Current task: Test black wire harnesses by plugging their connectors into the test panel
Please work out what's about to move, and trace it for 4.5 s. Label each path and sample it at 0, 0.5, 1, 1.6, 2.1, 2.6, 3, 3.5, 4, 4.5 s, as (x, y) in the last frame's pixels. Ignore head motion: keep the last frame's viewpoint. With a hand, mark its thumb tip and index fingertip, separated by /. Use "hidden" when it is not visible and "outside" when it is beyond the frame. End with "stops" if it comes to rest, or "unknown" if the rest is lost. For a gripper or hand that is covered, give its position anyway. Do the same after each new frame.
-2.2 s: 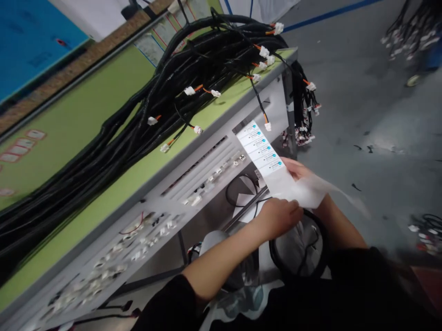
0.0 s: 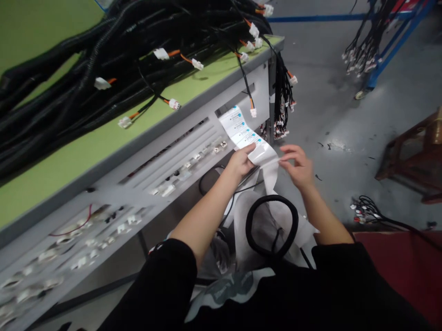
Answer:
white label backing strip: (251, 143) (262, 151) (254, 169) (234, 214) stops
small white adhesive label: hidden (337, 208) (316, 226) (300, 273) (295, 270) (275, 280) outside (226, 313) (227, 304) (219, 314)
black wire harness: (271, 255) (271, 255) (252, 252) (231, 249) (224, 255) (257, 248) (241, 264) (240, 267) (242, 264) (239, 265)
left hand: (256, 144)/(257, 144) (289, 182)/(288, 185) unknown
right hand: (281, 160)/(282, 160) (341, 211)/(344, 211) (324, 235)/(314, 228) (309, 276)/(306, 273) (307, 280)/(310, 273) (285, 281)/(289, 261) (222, 329)/(223, 328) (221, 298)/(219, 298) (224, 288)/(222, 290) (220, 316)/(220, 311)

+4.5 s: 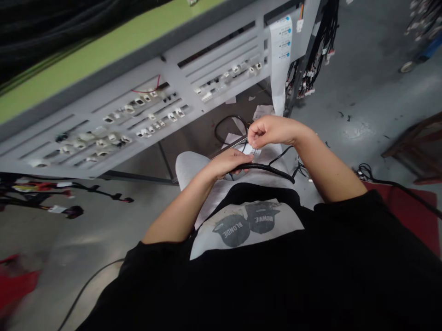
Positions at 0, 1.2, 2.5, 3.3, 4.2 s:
small white adhesive label: (251, 149) (251, 159) (245, 155) (242, 166) (244, 179)
black wire harness: (252, 165) (253, 166) (251, 157) (254, 160) (256, 175)
left hand: (254, 156)/(250, 169) (247, 165)/(249, 170) (243, 161)/(244, 156) (250, 168)/(240, 168) (256, 173)/(245, 183)
right hand: (251, 150)/(252, 147) (246, 154)/(247, 150) (264, 163)/(265, 164) (266, 166)/(269, 168) (272, 175)/(271, 176)

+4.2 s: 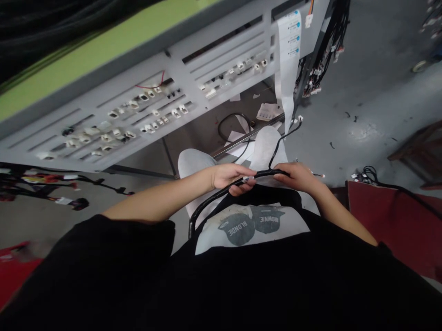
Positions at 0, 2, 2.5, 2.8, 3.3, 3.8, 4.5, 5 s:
small white adhesive label: (246, 178) (290, 182) hidden hidden hidden hidden hidden hidden
black wire harness: (258, 175) (256, 187) (238, 191) (228, 192) (214, 195) stops
black wire harness with branching connectors: hidden hidden hidden hidden outside (117, 96) (131, 94) (216, 129)
black wire harness: hidden hidden hidden hidden outside (50, 41) outside outside
left hand: (259, 173)/(247, 182) (211, 207)/(221, 197) outside outside outside outside outside unknown
right hand: (274, 175)/(273, 176) (310, 146)/(307, 147) unknown

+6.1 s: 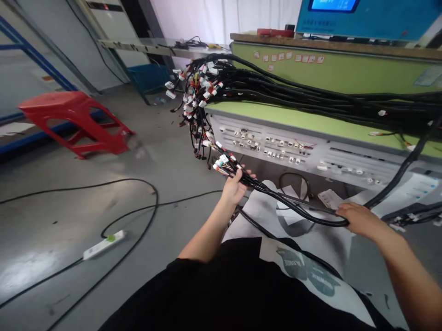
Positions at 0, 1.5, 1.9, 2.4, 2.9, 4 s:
black wire harness with branching connectors: (342, 222) (322, 219) (325, 225) (328, 222) (339, 235) (335, 218)
left hand: (243, 168)/(244, 167) (255, 196)/(250, 191) (263, 192)/(266, 181) (271, 174)/(269, 173) (266, 185)/(262, 187) (275, 208)/(270, 207)
right hand: (349, 223)/(337, 220) (270, 185)/(272, 182) (265, 192)/(264, 188) (277, 192)/(274, 189) (265, 192)/(266, 186) (292, 154)/(301, 146)

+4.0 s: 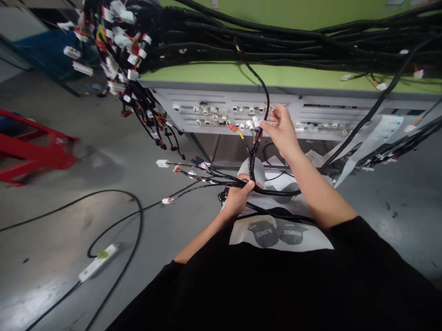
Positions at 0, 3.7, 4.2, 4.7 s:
black wire harness with branching connectors: (314, 177) (299, 166) stops
left hand: (254, 182)/(250, 183) (254, 166)/(250, 157) stops
right hand: (261, 118)/(270, 107) (256, 132)/(257, 130) stops

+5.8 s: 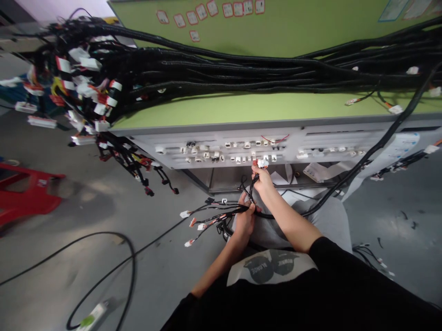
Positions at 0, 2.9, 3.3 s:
black wire harness with branching connectors: (312, 210) (326, 224) (324, 222)
left hand: (255, 204)/(250, 192) (230, 199)/(241, 191) (250, 170)/(254, 165)

